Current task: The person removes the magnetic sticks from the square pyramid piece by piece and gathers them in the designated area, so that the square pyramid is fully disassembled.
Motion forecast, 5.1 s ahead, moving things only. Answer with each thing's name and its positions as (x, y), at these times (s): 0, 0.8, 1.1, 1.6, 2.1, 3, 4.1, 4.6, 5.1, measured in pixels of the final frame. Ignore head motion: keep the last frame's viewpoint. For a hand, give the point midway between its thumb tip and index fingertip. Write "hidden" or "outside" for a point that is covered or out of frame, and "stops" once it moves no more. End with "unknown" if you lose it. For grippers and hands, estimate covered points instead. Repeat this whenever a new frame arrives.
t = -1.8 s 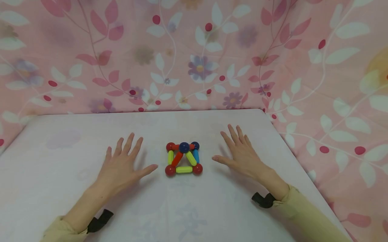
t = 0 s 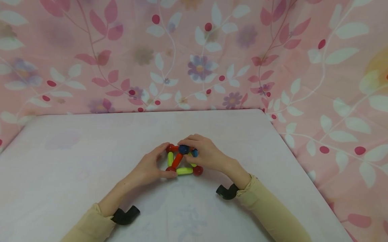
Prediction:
dark blue magnetic ball: (183, 149) (183, 149) (184, 149) (187, 147) (196, 145) (196, 143) (202, 138) (206, 132) (211, 124)
right hand: (180, 152) (180, 153) (180, 153) (183, 151) (193, 147) (194, 146) (200, 141) (204, 133) (208, 125)

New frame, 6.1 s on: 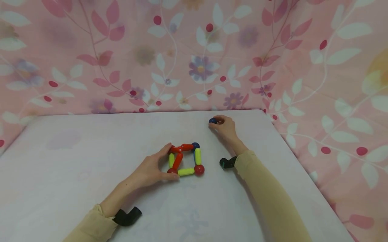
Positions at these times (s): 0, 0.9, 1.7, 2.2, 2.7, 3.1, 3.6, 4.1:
right hand: (210, 121) (210, 121) (215, 119) (208, 127) (200, 145) (194, 155) stops

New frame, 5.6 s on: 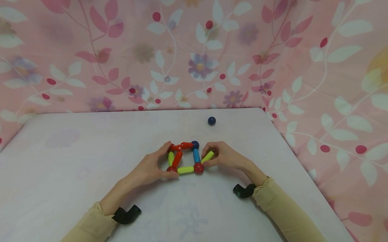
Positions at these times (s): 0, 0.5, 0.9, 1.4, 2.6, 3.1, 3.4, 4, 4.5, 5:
yellow-green magnetic stick: (207, 157) (208, 157) (210, 155) (212, 143) (213, 121) (213, 126) stops
right hand: (201, 162) (201, 163) (203, 160) (205, 145) (215, 120) (216, 125) stops

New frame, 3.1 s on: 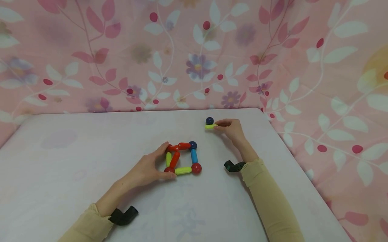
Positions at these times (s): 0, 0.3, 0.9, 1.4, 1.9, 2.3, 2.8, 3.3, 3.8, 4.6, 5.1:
red magnetic stick: (184, 145) (184, 145) (184, 145) (184, 145) (184, 145) (184, 145) (184, 145) (184, 145) (185, 145) (188, 146) (197, 141)
right hand: (214, 125) (215, 127) (215, 128) (215, 128) (216, 128) (214, 122) (193, 136) (185, 145) (184, 147) (186, 148) (191, 144)

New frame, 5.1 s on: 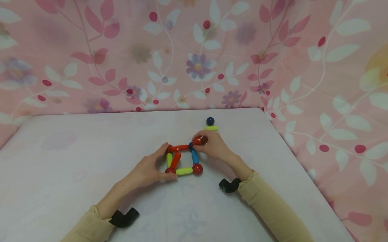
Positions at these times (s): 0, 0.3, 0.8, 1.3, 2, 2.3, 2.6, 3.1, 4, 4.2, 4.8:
red magnetic stick: (198, 141) (202, 140) (205, 140) (204, 141) (208, 132) (216, 125) (218, 123) (216, 128) (213, 133) stops
right hand: (192, 145) (194, 144) (197, 143) (197, 144) (200, 134) (209, 125) (215, 122) (216, 127) (217, 131) stops

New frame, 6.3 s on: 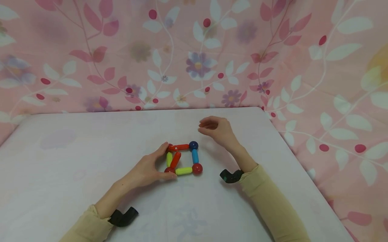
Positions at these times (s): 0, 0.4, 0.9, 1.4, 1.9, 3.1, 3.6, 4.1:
red magnetic stick: (173, 148) (173, 148) (174, 148) (175, 147) (177, 147) (180, 147) (187, 135) (205, 125)
right hand: (198, 127) (179, 141) (172, 149) (175, 147) (177, 148) (179, 147) (187, 135) (208, 123)

